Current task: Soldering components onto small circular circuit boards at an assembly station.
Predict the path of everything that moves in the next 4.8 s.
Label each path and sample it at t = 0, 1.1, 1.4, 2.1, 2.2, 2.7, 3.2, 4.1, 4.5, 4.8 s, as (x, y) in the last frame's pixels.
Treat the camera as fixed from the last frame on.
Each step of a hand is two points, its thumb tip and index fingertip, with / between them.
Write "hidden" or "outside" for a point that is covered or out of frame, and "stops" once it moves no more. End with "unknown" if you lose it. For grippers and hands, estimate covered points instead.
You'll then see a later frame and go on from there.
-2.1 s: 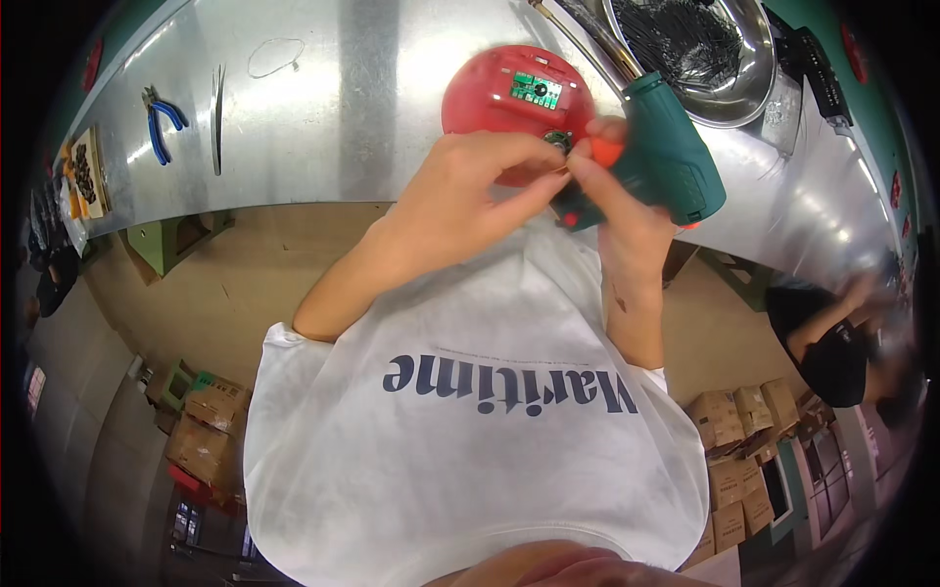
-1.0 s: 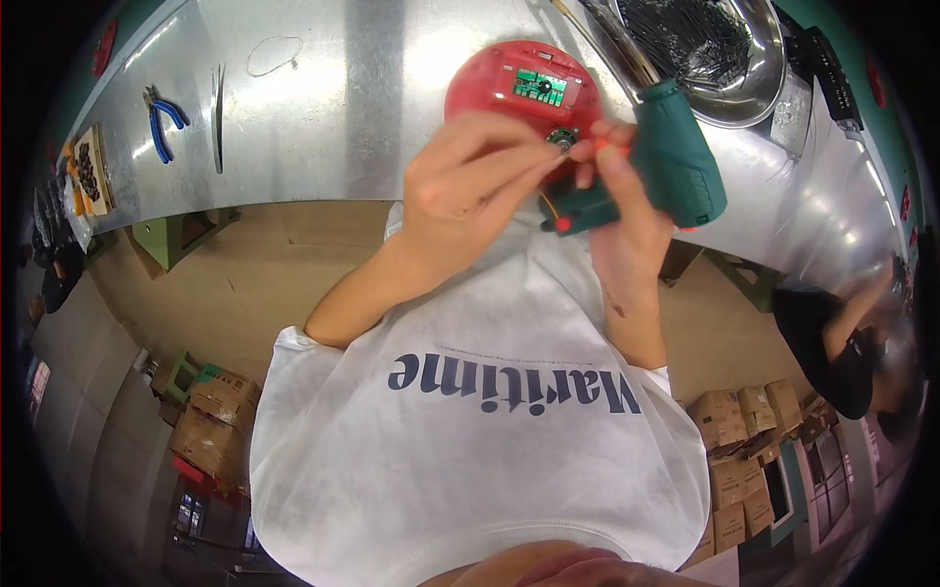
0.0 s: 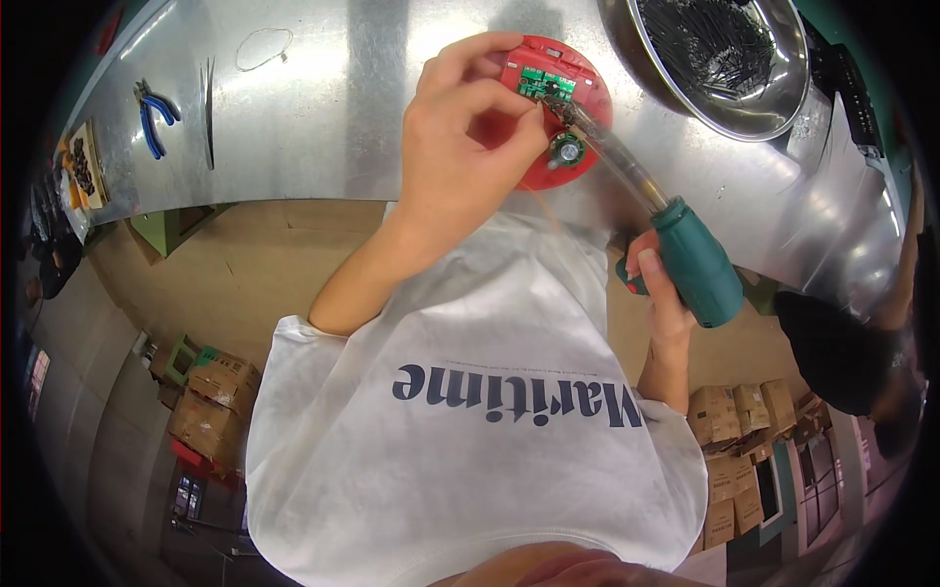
green soldering gun: (690, 260) (721, 261) (722, 260) (733, 264) (733, 265) (720, 258) (723, 265) (730, 267) stops
red disc with circuit board: hidden hidden hidden hidden hidden hidden (507, 62) (554, 115) stops
short thin black wire: hidden hidden hidden hidden hidden hidden hidden hidden (697, 70) (723, 70)
right hand: (649, 249)/(647, 239) (690, 268)/(681, 235) (694, 264)/(683, 237) (711, 258)/(698, 241) (714, 261)/(698, 243) (701, 261)/(689, 238) (704, 264)/(690, 241) (716, 263)/(695, 241) stops

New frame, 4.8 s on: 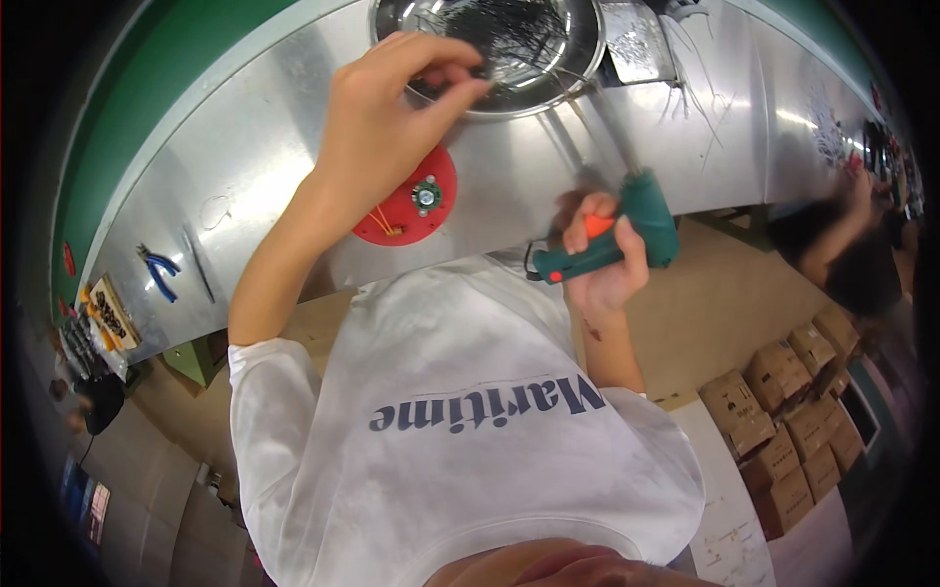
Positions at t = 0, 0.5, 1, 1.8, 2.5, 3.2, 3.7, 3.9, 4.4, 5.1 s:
green soldering gun: (643, 220) (574, 190) (561, 175) (504, 164) (495, 157) (499, 160) (492, 161) (491, 162) (510, 162) (615, 229)
short thin black wire: (489, 70) (481, 232) (463, 226) (434, 217) (441, 217) (443, 218) (439, 219) (441, 218) (442, 214) hidden
left hand: (474, 85)/(473, 60) (464, 246)/(458, 225) (408, 211)/(400, 219) (424, 234)/(424, 218) (433, 239)/(432, 225) (434, 242)/(435, 227) (435, 237)/(432, 227) (433, 238)/(434, 227) (433, 231)/(431, 223) (414, 191)/(409, 194)
right hand: (628, 222)/(601, 211) (499, 232)/(511, 184) (494, 221)/(507, 172) (444, 212)/(450, 173) (448, 211)/(448, 165) (450, 206)/(450, 170) (449, 205)/(448, 174) (447, 207)/(445, 173) (451, 209)/(461, 171) (571, 245)/(567, 224)

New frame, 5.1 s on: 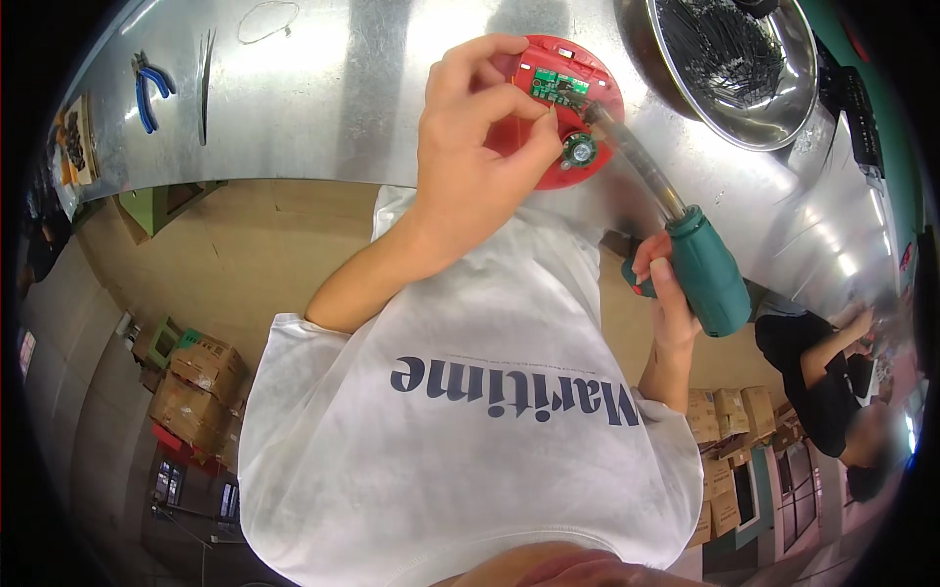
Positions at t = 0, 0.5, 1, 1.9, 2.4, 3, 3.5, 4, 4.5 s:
green soldering gun: (703, 267) (702, 267) (717, 266) (717, 263) (713, 260) (723, 268) stops
red disc with circuit board: (552, 112) (553, 112) (554, 112) (541, 115) (533, 112) hidden hidden hidden hidden
left hand: (545, 119)/(540, 118) (545, 120)/(539, 120) (544, 125)/(536, 122) (524, 118)/(526, 113) (506, 111)/(550, 54) unknown
right hand: (658, 257)/(660, 233) (655, 262)/(656, 236) (681, 274)/(674, 237) (690, 272)/(679, 235) (695, 262)/(681, 233) (707, 263)/(693, 242) stops

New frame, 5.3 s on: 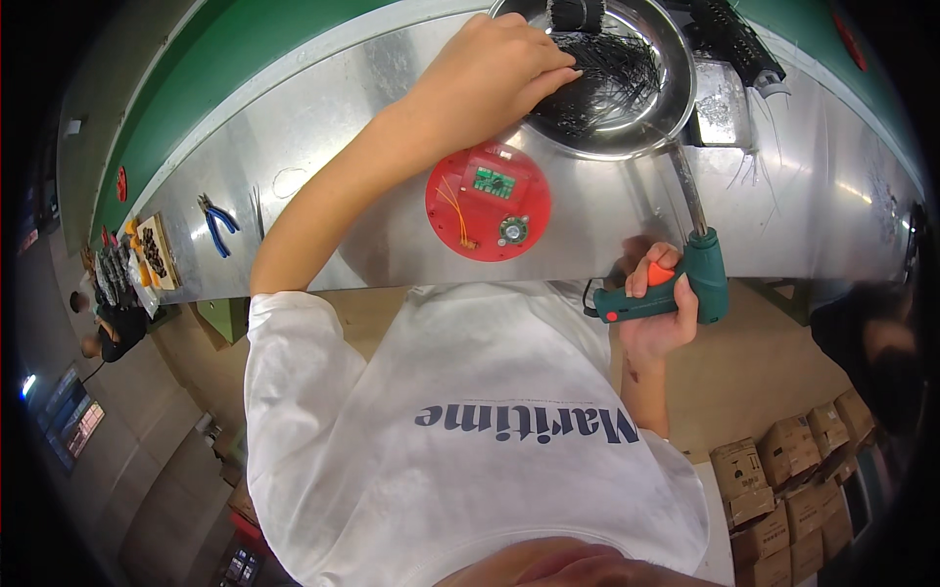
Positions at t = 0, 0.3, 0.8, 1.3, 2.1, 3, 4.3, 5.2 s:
green soldering gun: (702, 276) (702, 276) (654, 243) (620, 233) (598, 213) (597, 205) (665, 298) (676, 293)
red disc with circuit board: (488, 201) (488, 201) (488, 201) (479, 203) (486, 204) (486, 204) (517, 205) (525, 206)
short thin black wire: (580, 69) (563, 56) (556, 263) (538, 272) (518, 240) (526, 249) hidden hidden
left hand: (570, 77)/(570, 62) (549, 71)/(543, 59) (535, 276)/(536, 265) (528, 290)/(526, 274) (504, 255)/(504, 241) (513, 264)/(518, 251) (502, 215)/(499, 211) (501, 215)/(500, 212)
right hand: (685, 280)/(663, 260) (686, 278)/(664, 259) (576, 268)/(601, 223) (544, 261)/(561, 223) (532, 246)/(548, 207) (540, 243)/(547, 204) (626, 303)/(623, 288) (644, 312)/(635, 279)

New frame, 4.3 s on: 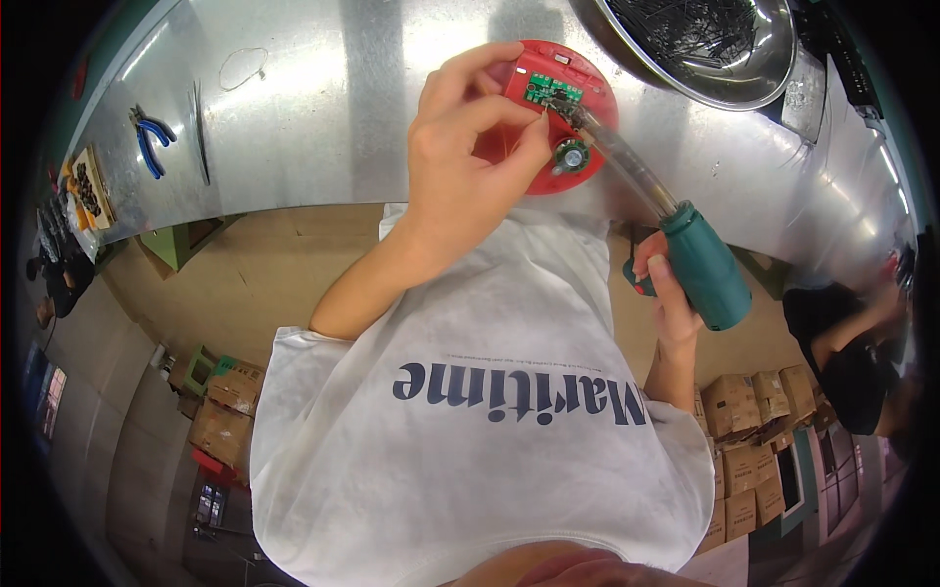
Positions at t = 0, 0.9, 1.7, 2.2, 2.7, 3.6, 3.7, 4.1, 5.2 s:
green soldering gun: (701, 264) (714, 262) (814, 362) (799, 271) (756, 251) (756, 249) (754, 246) (751, 243) (714, 173)
red disc with circuit board: (546, 117) (545, 119) (524, 118) (539, 110) hidden hidden hidden hidden hidden
red disc with circuit board: hidden hidden hidden hidden hidden outside (379, 11) (524, 90) (506, 80)
left hand: (536, 126)/(533, 121) (535, 127)/(535, 122) (524, 125)/(518, 121) (511, 112)/(547, 48) unknown
right hand: (658, 258)/(655, 240) (677, 273)/(668, 233) (806, 309)/(802, 286) (782, 258)/(787, 227) (751, 250)/(736, 225) (746, 250)/(729, 230) (744, 250)/(728, 223) (739, 251)/(723, 218) (611, 186)/(651, 128)

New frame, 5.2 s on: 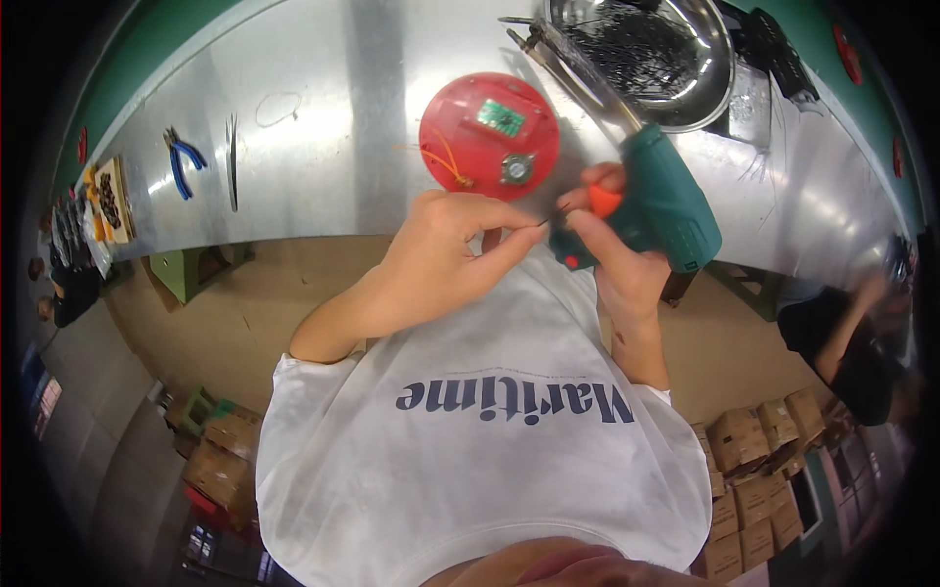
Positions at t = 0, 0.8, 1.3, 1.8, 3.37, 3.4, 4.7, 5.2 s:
green soldering gun: (662, 197) (641, 173) (611, 158) (613, 156) (652, 196) (657, 207) (662, 278) (703, 267)
short thin black wire: (554, 219) (533, 203) (520, 193) (527, 201) hidden hidden hidden hidden
left hand: (526, 234)/(531, 228) (454, 160)/(459, 155) (498, 208)/(505, 198) (515, 219)/(520, 200) (492, 171)/(494, 160) (490, 162)/(490, 153) stops
right hand: (577, 219)/(606, 167) (559, 209)/(586, 161) (531, 203)/(552, 151) (534, 205)/(556, 155) (598, 204)/(596, 183) (611, 216)/(607, 195) (611, 277)/(618, 257) (674, 273)/(667, 247)

